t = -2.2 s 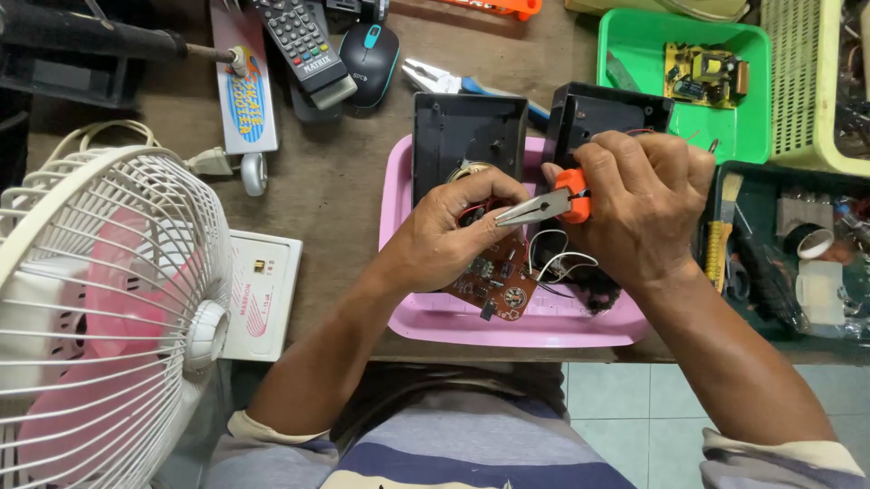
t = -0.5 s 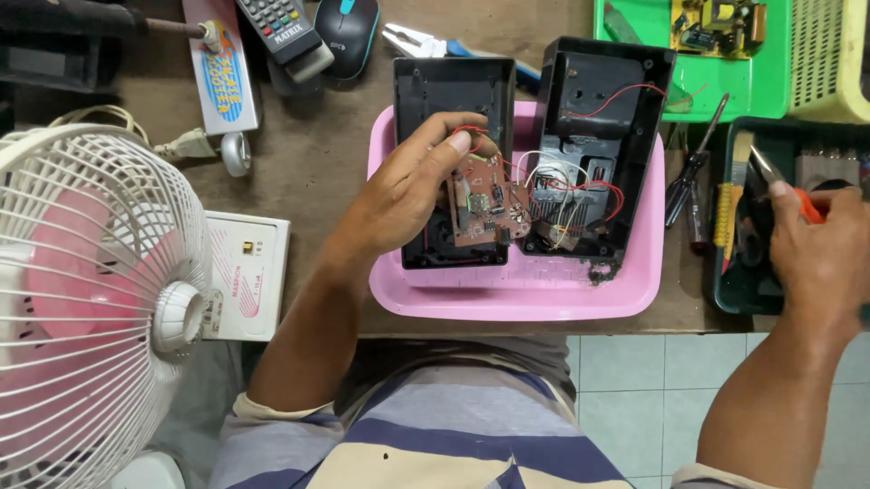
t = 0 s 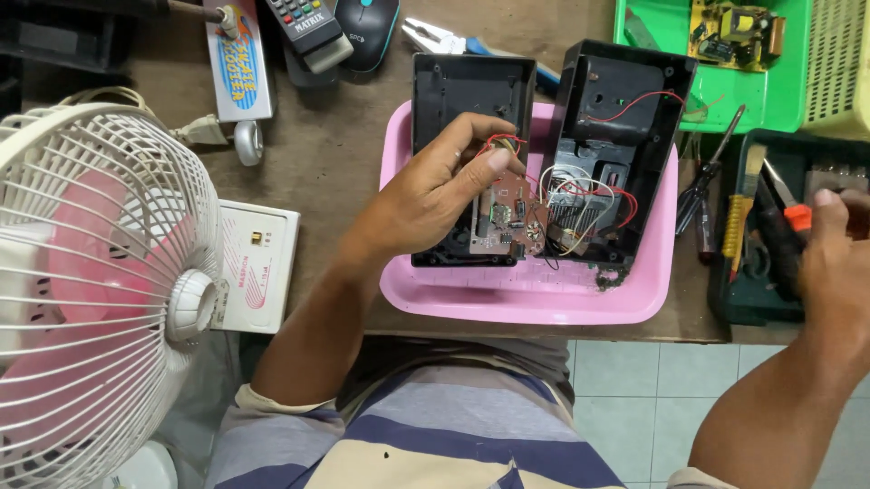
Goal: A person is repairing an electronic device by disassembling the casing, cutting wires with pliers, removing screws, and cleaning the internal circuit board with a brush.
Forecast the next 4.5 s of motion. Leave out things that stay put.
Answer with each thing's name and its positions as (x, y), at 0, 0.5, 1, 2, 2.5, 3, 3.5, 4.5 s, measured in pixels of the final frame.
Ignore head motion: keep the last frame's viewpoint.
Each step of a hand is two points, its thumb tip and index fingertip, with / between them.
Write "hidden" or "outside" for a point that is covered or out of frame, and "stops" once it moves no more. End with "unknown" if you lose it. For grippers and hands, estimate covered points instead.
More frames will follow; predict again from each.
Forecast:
brown circuit board with wires: (508, 217) (508, 226) (507, 227) (503, 236) stops
left hand: (501, 153)/(514, 141) (516, 177)/(530, 167) (508, 164)/(517, 178) (523, 175)/(518, 191) (508, 163)/(510, 175) (490, 147)/(505, 160) (493, 150)/(504, 166) (501, 156)/(503, 173)
right hand: (829, 197)/(831, 197) (533, 167)/(537, 163) (541, 170)/(533, 164) (544, 162)/(546, 149) (539, 152)/(532, 149) (534, 170)/(525, 157) (525, 178)/(517, 178) (536, 140)/(536, 148)

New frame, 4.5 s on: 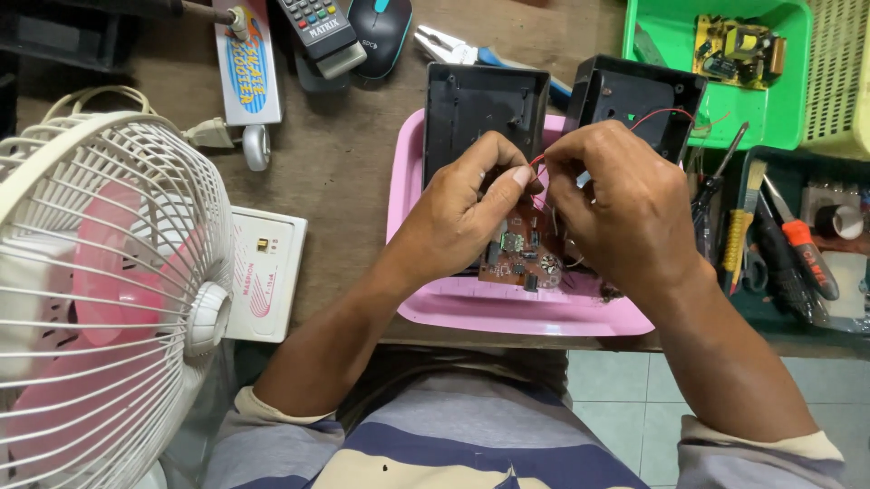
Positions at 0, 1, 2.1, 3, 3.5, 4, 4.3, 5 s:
brown circuit board with wires: (521, 247) (521, 247) (520, 238) (527, 203) (524, 195) (527, 146) (518, 133) (508, 135)
left hand: (522, 171)/(523, 188) (528, 172)/(537, 185) (517, 155)/(521, 177) (489, 147)/(511, 133) (492, 149)/(507, 119) (484, 136)/(473, 82) (578, 430)/(543, 334) outside/(584, 480)
right hand: (556, 156)/(557, 163) (555, 173)/(560, 178) (614, 117)/(613, 120) (612, 188)/(631, 154) (530, 226)/(534, 212) (532, 181)/(552, 167) (516, 163)/(536, 155) (502, 173)/(513, 160)

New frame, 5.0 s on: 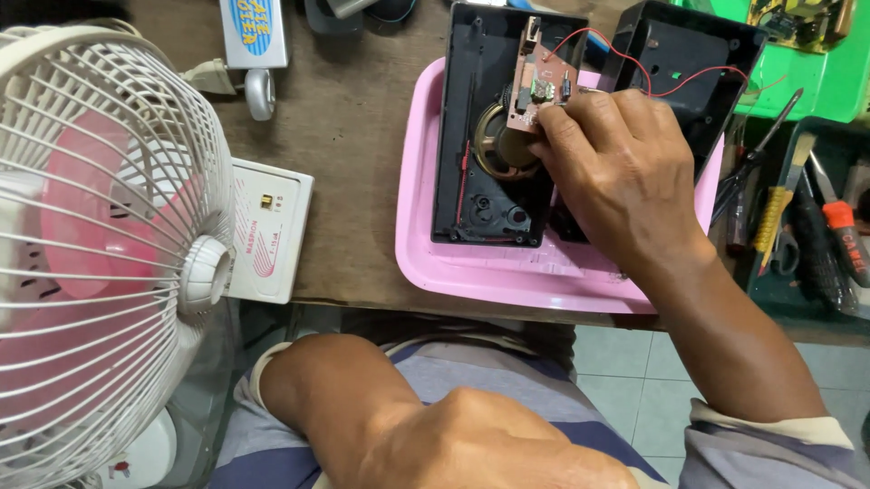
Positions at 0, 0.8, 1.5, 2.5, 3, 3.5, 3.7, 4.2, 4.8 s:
red-shaft screwdriver: (738, 217) (738, 217) (738, 217) (738, 217) (738, 217) (738, 217) (742, 223) (753, 238) (770, 259)
left hand: outside/(627, 468) (568, 273)/(562, 263) (557, 243)/(560, 221) (580, 214)/(573, 248) (572, 214)/(568, 246) (570, 214)/(567, 246) (561, 213)/(563, 247) (583, 208)/(578, 242) (608, 212)/(584, 240)
right hand: (534, 129)/(547, 115) (755, 251)/(760, 244) (690, 231)/(695, 226) (724, 178)/(748, 176) (846, 212)/(848, 202) (788, 213)/(798, 203) (752, 200)/(769, 187) (743, 202)/(762, 202) (770, 269)/(785, 246)

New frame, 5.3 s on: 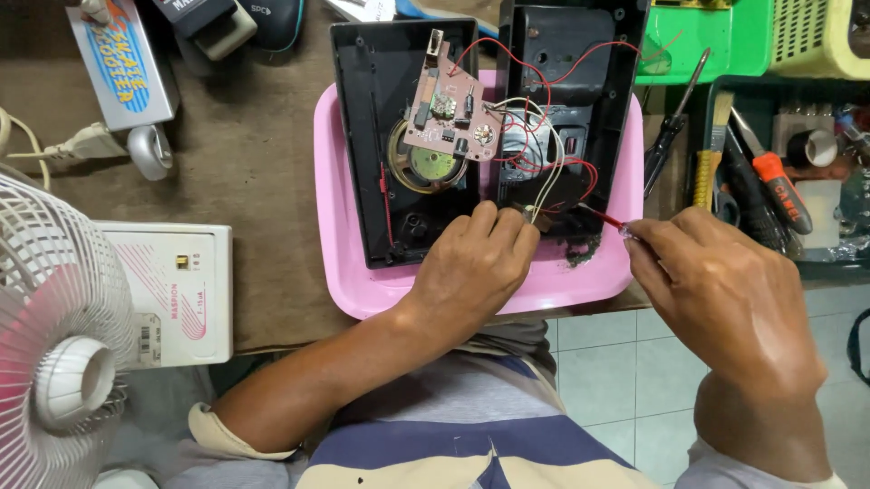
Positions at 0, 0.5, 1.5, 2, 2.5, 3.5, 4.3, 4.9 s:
black casing half with battery compartment: (565, 114) (565, 114) (544, 105) (535, 107) stops
red-shaft screwdriver: (628, 230) (621, 231) (613, 214) (609, 211) (617, 215) (611, 213) (613, 204) (601, 206)
right hand: (630, 240)/(640, 234) (627, 257)/(629, 234) (619, 232)/(621, 216) (610, 239)/(623, 230) (616, 235)/(629, 222) (615, 221)/(621, 210) (612, 209)/(644, 226) (652, 227)/(624, 220)

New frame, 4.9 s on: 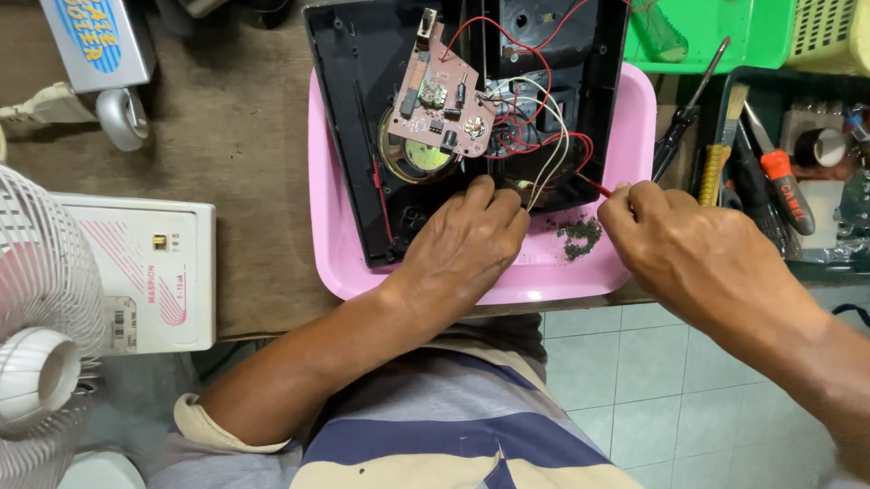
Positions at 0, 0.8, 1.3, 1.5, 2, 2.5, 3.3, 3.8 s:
red-shaft screwdriver: (612, 197) (634, 191) (626, 199) (627, 199) (627, 197) (628, 201) (606, 196) (609, 192)
right hand: (663, 221)/(635, 212) (644, 197)/(664, 208) (631, 206)/(642, 206) (634, 208)/(641, 203) (631, 206)/(642, 201) (629, 208)/(644, 207) (640, 229)/(621, 205) (625, 225)/(617, 191)

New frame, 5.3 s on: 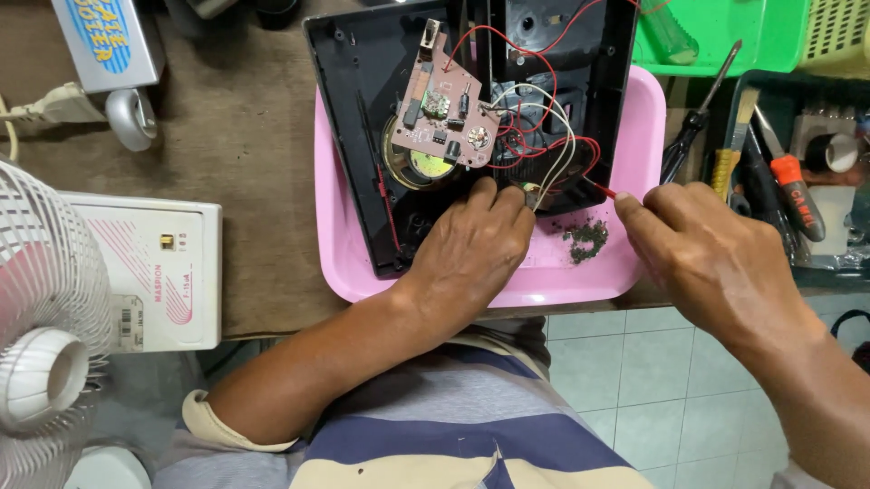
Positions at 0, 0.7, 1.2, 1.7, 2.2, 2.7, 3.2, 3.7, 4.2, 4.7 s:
red-shaft screwdriver: (614, 196) (615, 192) (605, 184) (601, 182) (642, 204) (618, 205) (707, 181) (686, 146) (676, 203) hidden
black-handled screwdriver: (697, 118) (697, 118) (697, 118) (697, 118) (697, 118) (697, 118) (697, 118) (697, 118) (712, 138) (739, 203)
right hand: (638, 241)/(630, 203) (624, 212)/(624, 191) (647, 219)/(642, 210) (644, 201)/(629, 200) (650, 227)/(652, 193) (629, 238)/(627, 199) (712, 192)/(715, 174) (668, 159)/(681, 127) (726, 121)/(742, 100) (760, 252)/(781, 200)

